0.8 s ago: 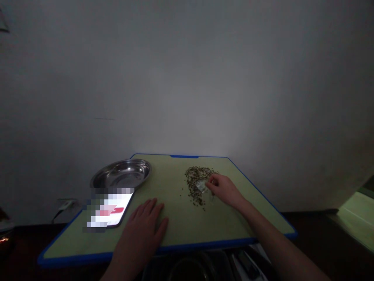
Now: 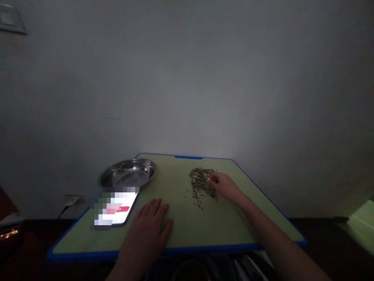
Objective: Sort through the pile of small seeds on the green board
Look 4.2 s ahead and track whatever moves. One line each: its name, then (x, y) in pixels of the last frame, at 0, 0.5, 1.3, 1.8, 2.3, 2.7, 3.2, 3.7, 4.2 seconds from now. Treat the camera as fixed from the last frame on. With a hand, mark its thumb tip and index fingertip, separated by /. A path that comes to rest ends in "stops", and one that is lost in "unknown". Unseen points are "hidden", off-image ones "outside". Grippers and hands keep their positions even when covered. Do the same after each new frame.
clear plastic protractor: (208, 186) (197, 192) (195, 172) (184, 167) (181, 185) (183, 181) (188, 189) (187, 189) (186, 193)
pile of small seeds: (200, 180) (203, 176) stops
right hand: (207, 182)/(209, 185) (201, 189)/(202, 192) (198, 170)/(199, 171) (189, 166)/(187, 168) (187, 183)/(186, 184) (190, 181)/(188, 182) (194, 189)/(192, 189) (194, 190)/(193, 191) (194, 192)/(191, 193)

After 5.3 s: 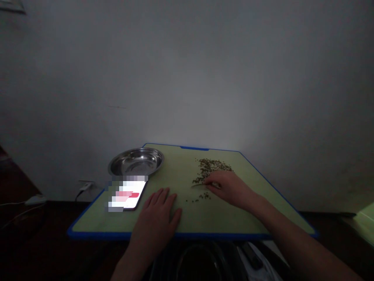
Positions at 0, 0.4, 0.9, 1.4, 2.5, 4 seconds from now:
clear plastic protractor: (199, 186) (225, 202) (216, 191) (217, 192) (195, 193) (213, 187)
left hand: (178, 209)/(176, 196) (177, 209)/(176, 196) (177, 208)/(176, 196) (178, 209)/(176, 196) (174, 207)/(175, 195) (167, 205)/(172, 194)
right hand: (209, 187)/(205, 187) (230, 197)/(223, 194) (222, 187)/(217, 186) (223, 189)/(218, 188) (203, 195)/(201, 197) (214, 181)/(210, 180)

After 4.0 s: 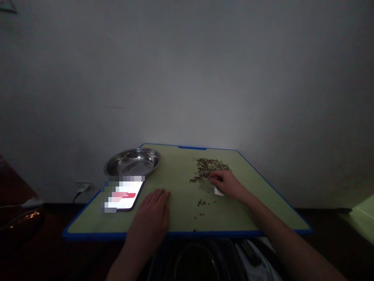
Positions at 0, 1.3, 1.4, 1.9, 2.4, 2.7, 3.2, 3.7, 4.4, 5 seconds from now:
clear plastic protractor: (210, 186) (204, 209) (212, 208) (216, 197) (214, 200) (224, 201) (216, 204) (205, 212) (204, 219) (243, 196)
right hand: (211, 180)/(207, 178) (209, 201)/(205, 201) (215, 201)/(213, 200) (220, 193)/(220, 190) (221, 197)/(221, 195) (231, 194)/(233, 193) (221, 197)/(220, 194) (208, 203)/(202, 201) (203, 210)/(197, 211) (247, 188)/(248, 191)

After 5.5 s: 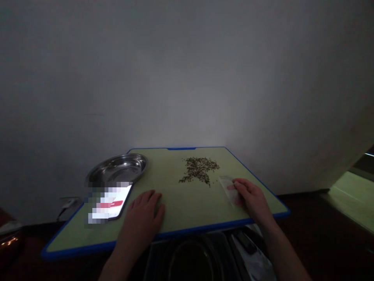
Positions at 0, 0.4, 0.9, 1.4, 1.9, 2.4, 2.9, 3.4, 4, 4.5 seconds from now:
clear plastic protractor: (230, 190) (230, 192) (220, 196) (206, 189) (205, 166) (197, 165) (203, 171) (206, 171) (227, 183) (222, 185)
right hand: (235, 182)/(233, 183) (233, 184)/(233, 190) (225, 193)/(224, 192) (210, 183)/(208, 185) (208, 163)/(207, 164) (203, 163)/(199, 163) (210, 169)/(206, 169) (211, 169)/(208, 169) (229, 178)/(225, 176) (224, 182)/(220, 180)

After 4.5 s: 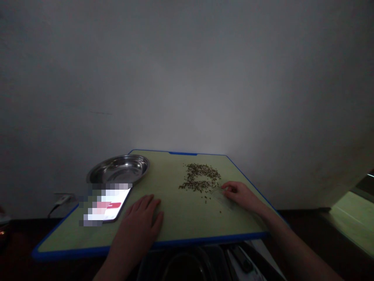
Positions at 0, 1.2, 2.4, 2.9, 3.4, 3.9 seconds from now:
clear plastic protractor: (223, 195) (195, 204) (190, 218) (190, 226) (208, 203) (183, 200)
right hand: (225, 191)/(221, 189) (200, 198)/(197, 195) (192, 212)/(187, 208) (190, 219)/(184, 217) (211, 198)/(209, 197) (189, 195)/(188, 194)

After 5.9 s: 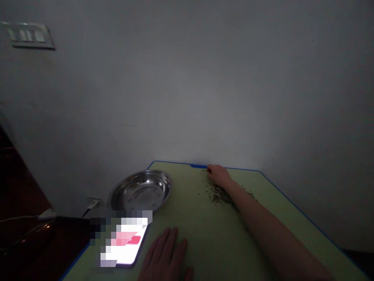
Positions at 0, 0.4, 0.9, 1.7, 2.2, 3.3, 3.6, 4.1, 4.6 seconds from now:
clear plastic protractor: hidden (197, 172) (186, 195) (186, 214) (203, 172) (179, 230) (204, 223) (207, 175) hidden
left hand: (184, 268)/(185, 242) (184, 268)/(185, 241) (188, 268)/(187, 242) (188, 268)/(188, 244) (185, 268)/(185, 240) (169, 254)/(167, 277) (174, 257)/(174, 276) (176, 247)/(177, 259) (178, 248)/(177, 261)
right hand: (210, 171)/(208, 172) (203, 172)/(200, 172) (198, 195)/(189, 195) (194, 207)/(185, 213) (209, 172)/(204, 171) (191, 222)/(180, 227) (215, 216)/(204, 222) (214, 176)/(208, 175) (214, 196)/(207, 196)

